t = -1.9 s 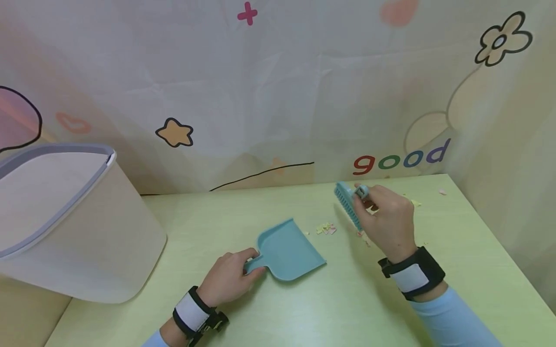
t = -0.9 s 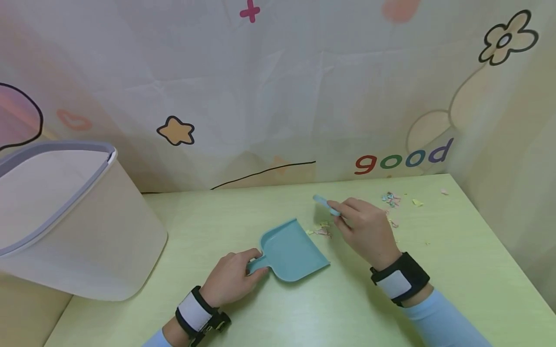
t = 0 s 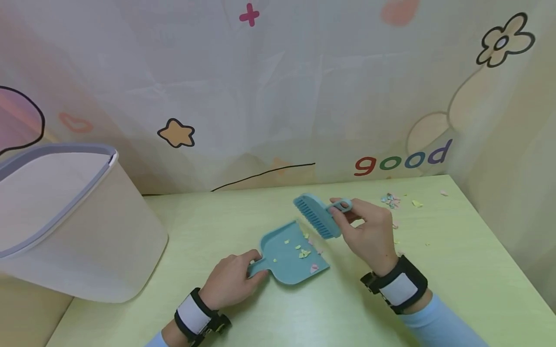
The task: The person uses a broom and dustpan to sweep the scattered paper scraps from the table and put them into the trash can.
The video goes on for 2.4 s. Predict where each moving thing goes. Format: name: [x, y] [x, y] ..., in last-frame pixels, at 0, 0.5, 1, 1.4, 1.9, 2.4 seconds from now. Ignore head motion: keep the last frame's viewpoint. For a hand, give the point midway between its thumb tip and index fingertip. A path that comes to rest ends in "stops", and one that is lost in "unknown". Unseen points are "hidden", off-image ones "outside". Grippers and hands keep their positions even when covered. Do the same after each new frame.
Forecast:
small blue dustpan: [292, 254] [288, 257] [293, 259] [290, 263] [289, 262] [281, 248]
small blue hand brush: [320, 214] [330, 230] [327, 234] [337, 236] [324, 245] [352, 241]
colorful paper scraps: [303, 253] [300, 256] [292, 265] [290, 268] [290, 268] [281, 253]
left hand: [270, 262] [266, 265] [271, 266] [266, 269] [268, 267] [259, 258]
right hand: [332, 208] [328, 216] [331, 208] [334, 213] [332, 213] [360, 210]

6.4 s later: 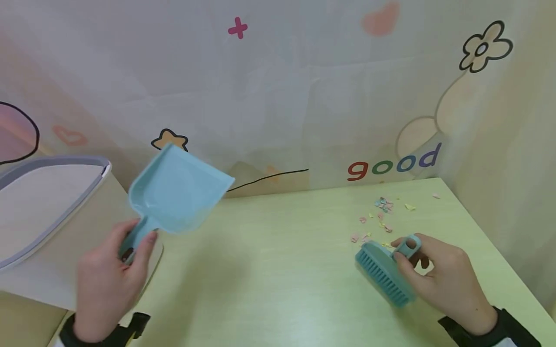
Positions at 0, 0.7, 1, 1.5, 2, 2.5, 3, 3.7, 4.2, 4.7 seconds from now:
small blue dustpan: [177, 191] [285, 251] [289, 256] [291, 260] [296, 259] stops
small blue hand brush: [387, 272] [397, 223] [406, 230] [386, 245] [355, 248] [361, 219] [335, 239] [332, 238] [322, 240] [349, 257]
colorful paper scraps: [368, 234] [368, 234] [368, 234] [362, 237] [341, 250] [328, 250] [321, 247] [320, 250] [303, 276] [304, 277]
left hand: [162, 226] [263, 259] [267, 263] [268, 265] [274, 265] stops
right hand: [393, 246] [401, 204] [404, 218] [379, 230] [356, 224] [360, 217] [340, 231] [336, 242] [332, 234] [349, 230]

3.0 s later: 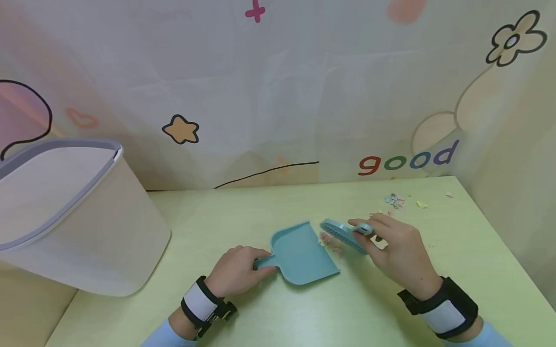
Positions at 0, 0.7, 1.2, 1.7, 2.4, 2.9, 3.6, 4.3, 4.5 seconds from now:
small blue hand brush: [346, 234] [342, 233] [333, 235] [359, 253] [351, 249] [352, 258] [352, 255] [361, 252] [370, 250]
colorful paper scraps: [330, 242] [329, 244] [311, 270] [310, 270] [302, 273] [297, 278] [302, 280] [300, 271] [296, 265]
right hand: [351, 226] [345, 237] [344, 230] [360, 226] [360, 227] [353, 228] [359, 225] [364, 222] [373, 221]

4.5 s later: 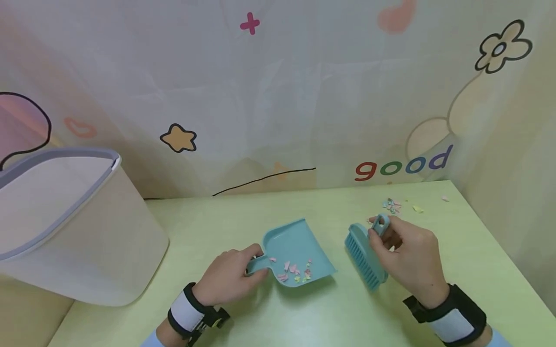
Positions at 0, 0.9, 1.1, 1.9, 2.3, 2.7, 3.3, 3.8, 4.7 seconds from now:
small blue dustpan: [295, 254] [179, 179] [111, 153] [10, 162] [22, 163] [19, 155] [148, 151] [262, 207] [295, 254]
small blue hand brush: [367, 254] [365, 263] [365, 263] [368, 262] [369, 261] [369, 261] [372, 262] [373, 262] [402, 209]
colorful paper scraps: [294, 271] [188, 198] [126, 176] [38, 195] [56, 193] hidden hidden hidden [385, 222]
left hand: [269, 261] [159, 206] [89, 184] outside [3, 183] [7, 177] [130, 188] [242, 223] [273, 254]
right hand: [369, 225] [364, 233] [365, 231] [368, 231] [370, 231] [370, 232] [372, 237] [373, 235] [403, 200]

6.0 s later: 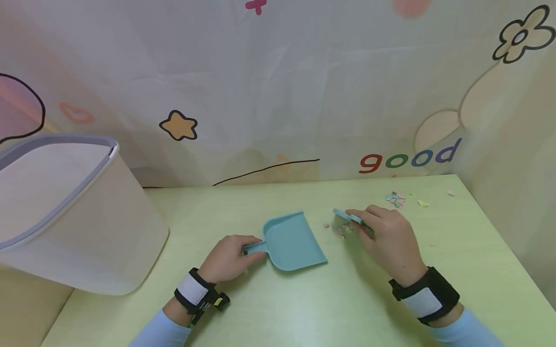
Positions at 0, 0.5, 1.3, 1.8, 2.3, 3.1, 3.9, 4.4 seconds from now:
small blue dustpan: [292, 243] [295, 243] [299, 247] [300, 247] [307, 262] [293, 242] stops
small blue hand brush: [348, 217] [367, 216] [330, 234] [337, 228] [339, 214] [360, 216] [346, 238] [337, 236]
colorful paper scraps: [341, 229] [334, 231] [319, 239] [292, 250] [299, 261] [285, 245] stops
left hand: [271, 244] [273, 245] [277, 248] [278, 249] [283, 256] [272, 244] stops
right hand: [350, 216] [367, 194] [332, 216] [344, 207] [350, 196] [357, 205] [343, 213] [346, 206]

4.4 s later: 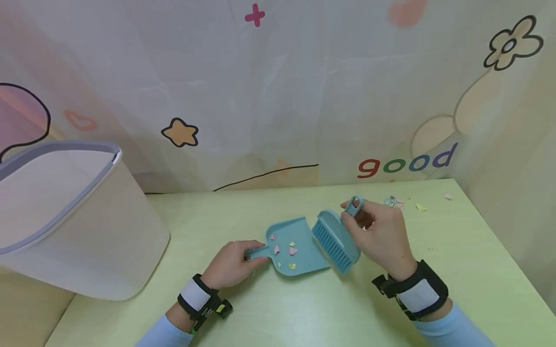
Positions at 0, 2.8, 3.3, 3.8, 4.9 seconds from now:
small blue dustpan: [295, 248] hidden hidden hidden [279, 241]
small blue hand brush: [336, 239] [435, 212] [440, 203] [424, 208] [394, 197]
colorful paper scraps: [287, 251] [394, 204] stops
right hand: [344, 209] [432, 202] [444, 203] [427, 208] [395, 197]

